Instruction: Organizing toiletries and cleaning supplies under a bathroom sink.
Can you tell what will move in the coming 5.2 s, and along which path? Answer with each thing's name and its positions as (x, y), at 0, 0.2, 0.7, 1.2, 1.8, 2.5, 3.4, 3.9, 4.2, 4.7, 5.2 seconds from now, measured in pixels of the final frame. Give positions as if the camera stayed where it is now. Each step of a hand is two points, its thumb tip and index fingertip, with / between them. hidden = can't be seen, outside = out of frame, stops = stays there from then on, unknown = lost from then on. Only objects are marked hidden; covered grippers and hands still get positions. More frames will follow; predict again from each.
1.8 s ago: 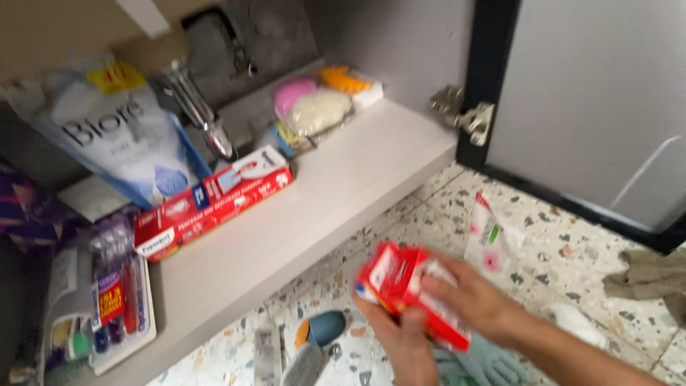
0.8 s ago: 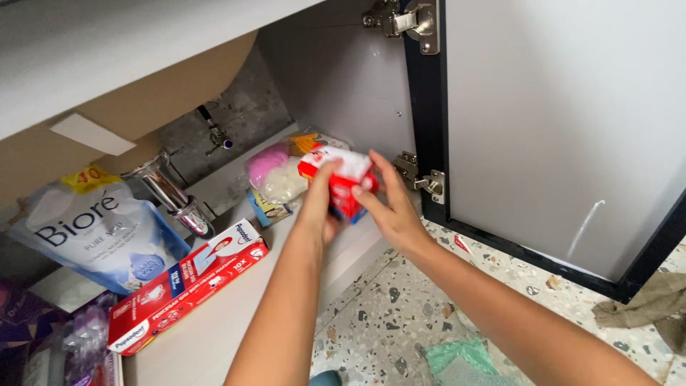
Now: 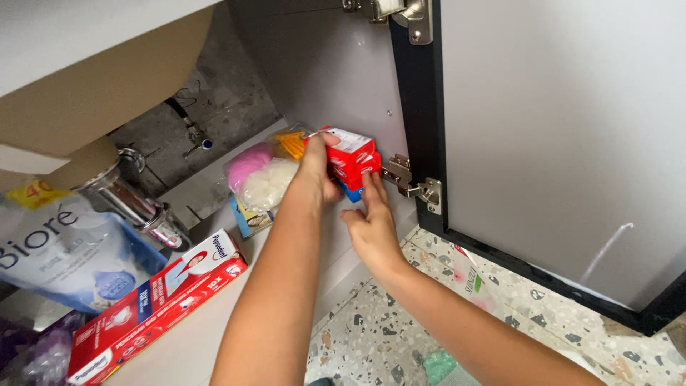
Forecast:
red soap pack: (348, 148) (347, 150) (348, 146) (338, 137) hidden hidden (351, 132) (351, 132) (341, 135) (327, 132) (176, 220)
stack of red and blue soap packs: (357, 178) (351, 180) (352, 176) (344, 173) (347, 164) stops
light blue bath gloves: outside outside outside outside outside outside outside outside (215, 326) outside outside
green cloths in plastic packet: (442, 367) (442, 367) (442, 367) (442, 367) (442, 367) outside (380, 362) outside (323, 372) outside (238, 372)
left hand: (339, 133)/(354, 140) (334, 143)/(343, 148) (302, 121)/(344, 130) (286, 121)/(344, 126) (307, 232)/(328, 219) outside outside outside/(289, 374) (218, 350)/(238, 309) outside/(218, 372) outside
right hand: (348, 211)/(368, 170) (344, 209)/(365, 170) (351, 211)/(364, 163) (356, 203)/(353, 162) (370, 288)/(361, 277) outside/(439, 373) outside/(414, 385) (319, 238)/(327, 230) (339, 163)/(341, 117) (328, 162)/(326, 115) (173, 251)/(181, 199)

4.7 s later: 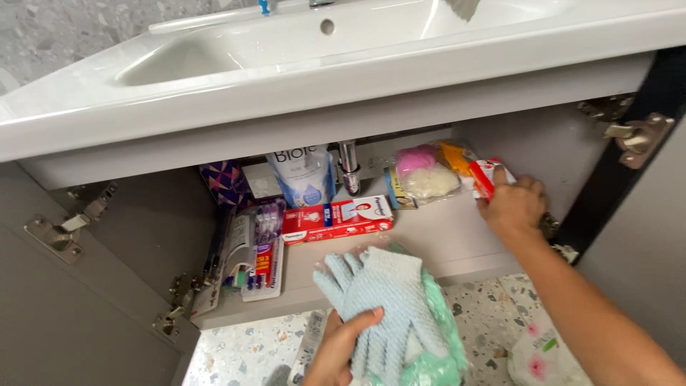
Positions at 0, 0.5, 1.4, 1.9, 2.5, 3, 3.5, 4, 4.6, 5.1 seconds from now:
red soap pack: (489, 175) (377, 198) (284, 208) (281, 214) stops
stack of red and blue soap packs: (478, 193) (478, 193) (478, 193) (483, 192) (484, 196) (327, 186) (318, 205) stops
light blue bath gloves: (384, 309) (361, 323) (322, 314) (318, 308) (320, 308) (335, 312) (326, 311) (355, 320) (335, 290) (346, 299)
green cloths in plastic packet: (437, 338) (396, 303) (369, 328) (370, 323) (374, 319) (382, 322) (377, 320) (396, 325) (447, 243) (447, 235)
left hand: (376, 309)/(373, 293) (356, 347)/(354, 311) (318, 324)/(317, 300) (319, 323)/(321, 299) (318, 318)/(319, 296) (330, 326)/(328, 300) (327, 326)/(325, 302) (351, 325)/(324, 295) (329, 300)/(330, 288) (332, 306)/(333, 291)
right hand: (481, 204)/(499, 171) (372, 218)/(382, 186) (284, 224)/(287, 209) (465, 203)/(492, 181) (473, 218)/(501, 193) (322, 205)/(338, 175) (315, 197)/(331, 184) (402, 293)/(393, 283) (475, 259)/(468, 253) (449, 265)/(446, 262)

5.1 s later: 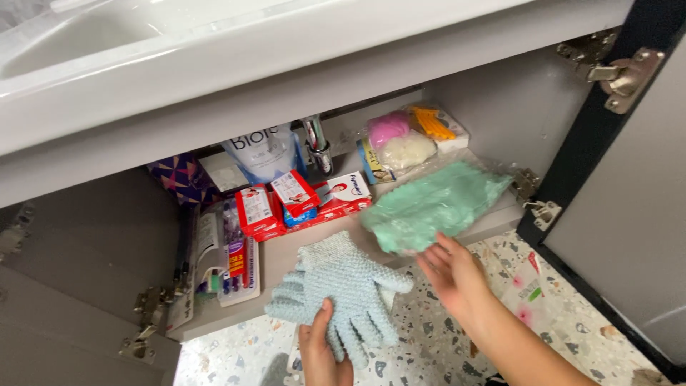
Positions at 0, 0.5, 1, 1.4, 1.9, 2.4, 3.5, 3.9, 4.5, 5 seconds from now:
light blue bath gloves: (341, 293) (351, 300) (349, 308) (348, 309) (348, 304) (353, 305) (373, 274) (430, 185) (460, 151) (465, 159)
green cloths in plastic packet: (434, 206) (440, 204) (445, 203) (449, 197) (452, 166) (444, 192) (465, 182) (501, 201) stops
left hand: (326, 302)/(325, 284) (335, 307)/(333, 291) (333, 320)/(334, 297) (329, 320)/(334, 304) (333, 330)/(335, 317) (334, 317)/(336, 299) (347, 282)/(347, 262) (423, 185)/(416, 178) (419, 112)/(433, 119) (444, 169)/(439, 172)
right hand: (440, 236)/(435, 233) (393, 228)/(396, 194) (399, 248)/(387, 223) (392, 233)/(388, 203) (486, 147)/(476, 145) (432, 209)/(431, 202) (424, 187)/(450, 166) (455, 166)/(448, 166) (473, 131)/(468, 119) (485, 139)/(483, 106)

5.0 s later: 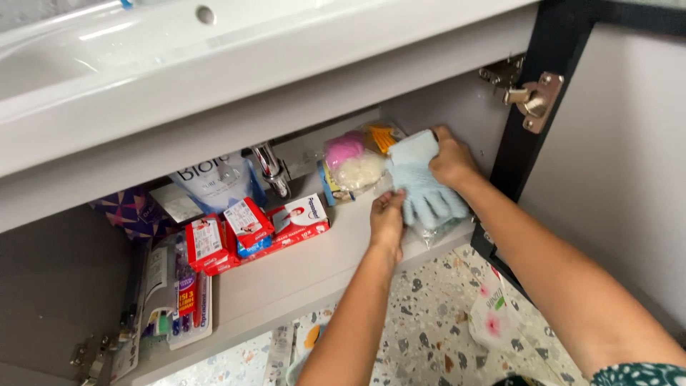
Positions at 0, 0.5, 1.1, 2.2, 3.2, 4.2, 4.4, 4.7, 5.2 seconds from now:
blue and orange acorn-shaped holder: (314, 337) (314, 337) (314, 337) (314, 337) (314, 337) (331, 355) (312, 372) (305, 330) (354, 241)
gray scrubber with mint handle: hidden hidden hidden (314, 348) (305, 373) outside outside (329, 384) (348, 359)
white toothbrush blister pack: (280, 354) (280, 354) (280, 354) (280, 354) (253, 333) (251, 373) (259, 373) stops
left hand: (402, 191)/(398, 193) (406, 205)/(398, 197) (320, 331)/(321, 317) outside (296, 357)/(285, 337) (306, 380)/(311, 363) outside/(320, 376) unknown
right hand: (438, 160)/(434, 129) (402, 198)/(404, 167) (382, 220)/(382, 199) outside (316, 364)/(310, 348) (340, 378)/(337, 364) outside/(322, 367) (308, 365)/(316, 336) (339, 246)/(367, 226)

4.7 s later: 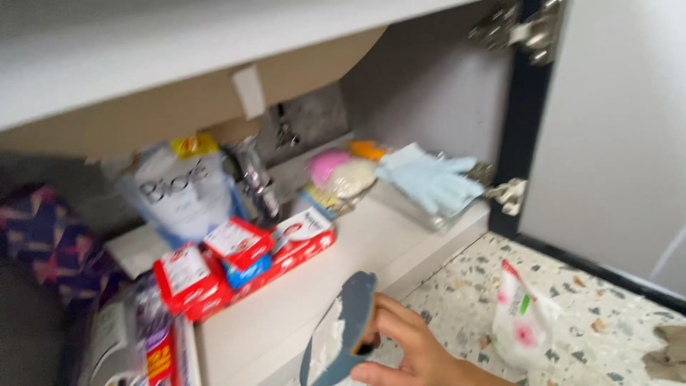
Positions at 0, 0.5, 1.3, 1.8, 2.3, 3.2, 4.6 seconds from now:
blue and orange acorn-shaped holder: (341, 330) (373, 226) (391, 258) stops
gray scrubber with mint handle: outside outside (333, 227) (372, 356) outside outside outside
right hand: (356, 375)/(357, 334) (359, 231)/(382, 211) (354, 252)/(337, 225) (395, 372)/(365, 326) outside outside outside

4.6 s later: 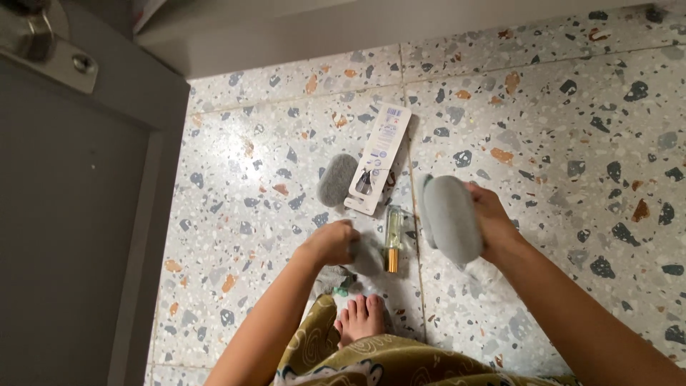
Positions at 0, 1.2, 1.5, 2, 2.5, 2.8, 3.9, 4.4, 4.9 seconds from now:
gray scrubber with mint handle: (454, 219) outside hidden hidden hidden hidden hidden hidden hidden
gray oval scrub pad: (337, 180) (431, 143) outside hidden hidden hidden outside outside hidden
left hand: (352, 258)/(354, 246) (408, 200)/(422, 167) unknown

